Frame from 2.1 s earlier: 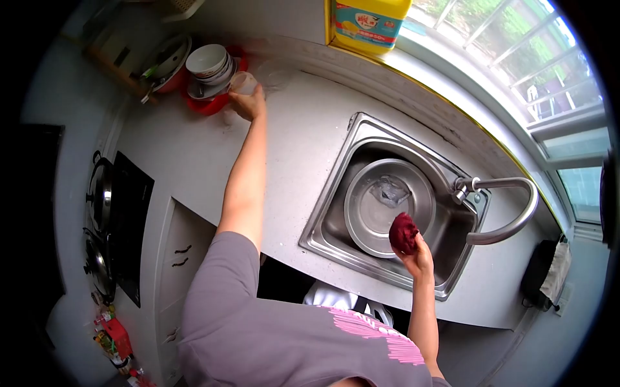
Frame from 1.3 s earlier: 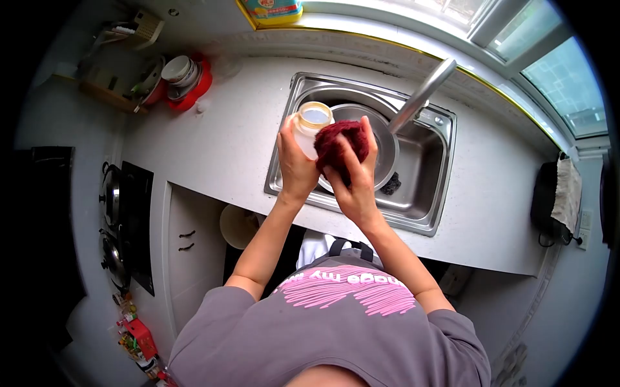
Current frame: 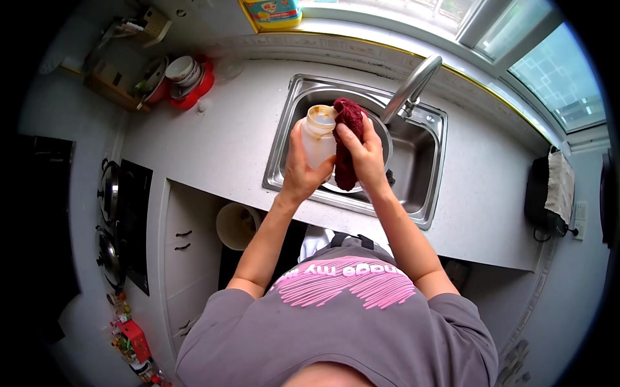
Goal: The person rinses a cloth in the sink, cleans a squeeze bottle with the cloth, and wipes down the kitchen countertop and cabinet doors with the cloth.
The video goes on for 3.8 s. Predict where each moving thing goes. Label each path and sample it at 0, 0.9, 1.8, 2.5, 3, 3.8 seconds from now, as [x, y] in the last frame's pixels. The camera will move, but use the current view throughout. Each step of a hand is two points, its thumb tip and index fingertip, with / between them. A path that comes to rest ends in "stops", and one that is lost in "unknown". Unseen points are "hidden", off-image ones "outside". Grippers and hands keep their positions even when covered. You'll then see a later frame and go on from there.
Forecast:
dark red cloth: [347, 140] [348, 141] [350, 129] [343, 144] [341, 139] [363, 124]
translucent squeeze bottle: [319, 137] [317, 142] [321, 139] [315, 141] [311, 129] [315, 121]
left hand: [334, 160]/[307, 119] [340, 164]/[308, 126] [347, 168]/[315, 121] [319, 143]/[295, 111] [328, 135]/[292, 111] [320, 135]/[296, 100]
right hand: [341, 126]/[342, 113] [338, 133]/[342, 115] [346, 119]/[343, 109] [324, 100]/[317, 105] [339, 110]/[338, 101] [348, 133]/[363, 111]

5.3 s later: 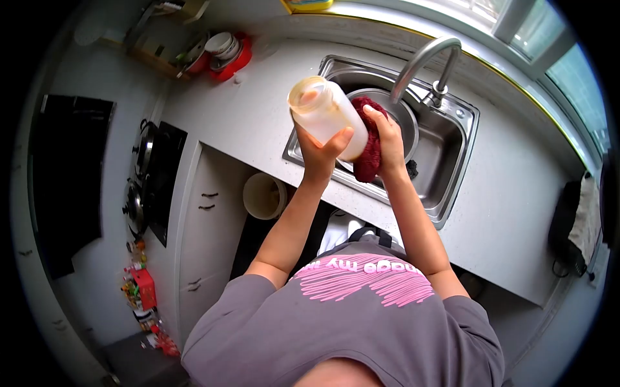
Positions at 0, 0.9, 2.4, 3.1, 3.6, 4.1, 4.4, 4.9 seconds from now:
dark red cloth: [367, 140] [267, 145] [274, 108] [274, 108] [274, 108] [274, 108] [274, 108] [261, 96]
translucent squeeze bottle: [327, 118] [234, 100] [213, 124] [235, 127] stops
white nozzle cap with tether: [238, 77] [238, 77] [238, 77] [291, 52] [269, 49] [272, 77] [271, 82] [278, 83]
left hand: [351, 131]/[314, 93] [239, 119]/[232, 82] [221, 125]/[207, 121] [244, 129]/[230, 120] [245, 128]/[232, 120] [243, 127]/[228, 119] [247, 146]/[234, 140] [262, 95]/[259, 88]
right hand: [369, 106]/[357, 109] [255, 120]/[241, 133] [240, 82]/[236, 72] [288, 62]/[291, 46] [262, 63]/[270, 46] [266, 93]/[269, 78] [270, 80]/[272, 83] [286, 75]/[271, 87]

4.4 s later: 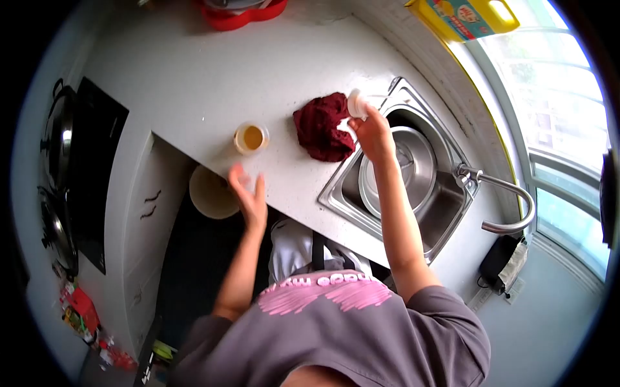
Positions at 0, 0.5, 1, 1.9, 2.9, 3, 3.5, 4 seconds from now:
dark red cloth: [323, 127] [341, 127] [381, 161] [382, 109] [317, 124] stops
translucent squeeze bottle: [251, 139] [251, 139] [251, 139] [251, 139] [260, 141] [275, 149] [399, 235] [431, 268]
white nozzle cap with tether: [357, 104] [395, 139] [406, 143] [393, 136] [258, 137] [284, 140] [478, 238] [497, 253]
left hand: [268, 178]/[243, 162] [344, 125]/[342, 111] [388, 159]/[402, 148] [379, 141]/[393, 125] [280, 151]/[255, 121] [291, 167]/[272, 127] [377, 262]/[414, 226] [416, 264]/[446, 277]
right hand: [367, 108]/[352, 101] [414, 137]/[380, 135] [398, 151]/[401, 142] [411, 129]/[384, 128] [270, 156]/[253, 120] [293, 166]/[273, 124] [465, 272]/[456, 213] [485, 288]/[479, 226]

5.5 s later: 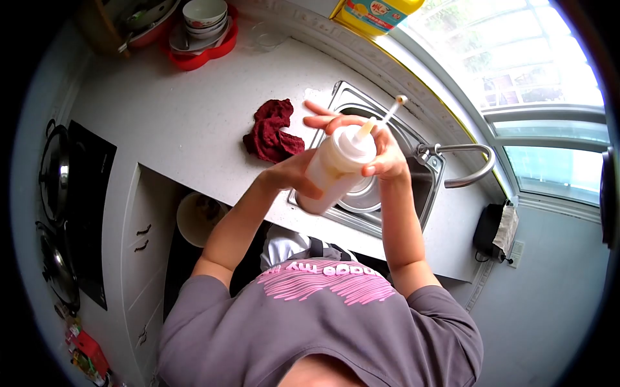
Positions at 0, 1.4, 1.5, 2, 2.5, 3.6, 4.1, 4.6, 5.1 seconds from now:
dark red cloth: [272, 132] [272, 132] [272, 132] [272, 132] [272, 132] [307, 133] [284, 63] [159, 97] [267, 102]
translucent squeeze bottle: [331, 174] [296, 58] [299, 49] [287, 35] [290, 31] [387, 157] [354, 136] [352, 144] [319, 142]
white nozzle cap with tether: [356, 144] [322, 59] [323, 47] [308, 31] [306, 27] [410, 174] [386, 150] [380, 156] [357, 149]
left hand: [320, 195]/[350, 161] [310, 74]/[294, 55] [311, 64]/[296, 46] [300, 54]/[290, 33] [298, 92]/[286, 67] [313, 146]/[317, 140] [292, 77]/[294, 63] [177, 94]/[165, 86] [274, 123]/[272, 107]
right hand: [364, 181]/[329, 131] [309, 56]/[320, 56] [309, 42]/[323, 46] [298, 36]/[308, 30] [293, 34]/[311, 24] [393, 178]/[412, 161] [372, 157]/[388, 135] [367, 164]/[380, 143] [343, 159]/[357, 134]

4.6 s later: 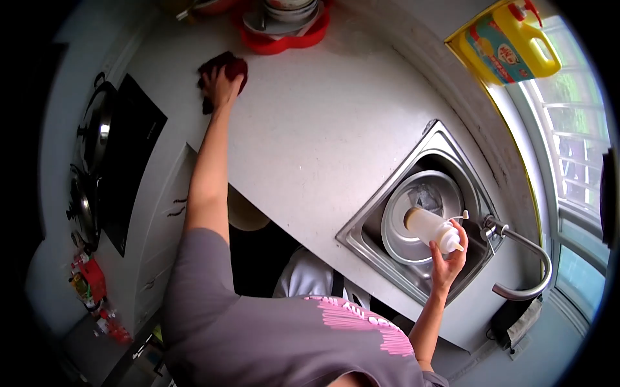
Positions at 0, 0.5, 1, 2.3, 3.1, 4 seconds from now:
dark red cloth: [224, 75] [343, 123] [210, 118] [220, 158] [125, 287] [123, 298]
translucent squeeze bottle: [426, 225] [404, 213] [413, 245] [334, 343] [145, 290] [104, 274]
white nozzle cap with tether: [449, 239] [429, 231] [435, 261] [349, 365] [133, 300] [95, 281]
left hand: [244, 78]/[232, 65] [349, 148]/[351, 129] [226, 127]/[215, 114] [230, 161]/[232, 154] [132, 287]/[128, 284] [129, 299]/[123, 298]
right hand: [431, 243]/[455, 224] [409, 235]/[436, 212] [417, 264]/[443, 245] [329, 365]/[354, 358] [141, 300]/[132, 285] [102, 279]/[95, 271]

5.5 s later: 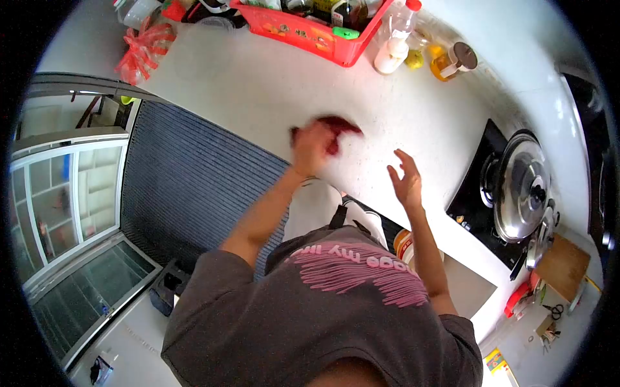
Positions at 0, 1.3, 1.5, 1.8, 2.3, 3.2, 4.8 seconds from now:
dark red cloth: [329, 133] [336, 94] [314, 96] [242, 96] [360, 260] [412, 222] [365, 373]
left hand: [326, 144]/[327, 134] [333, 111]/[344, 101] [298, 113]/[311, 101] [237, 112]/[242, 98] [358, 252]/[370, 254] [413, 227]/[431, 223] [401, 268]/[400, 259]
right hand: [391, 168]/[398, 153] [357, 266]/[367, 265] [340, 294]/[348, 296] [278, 307]/[281, 309] [281, 332]/[284, 331] [307, 348]/[306, 347] [367, 379]/[365, 378]

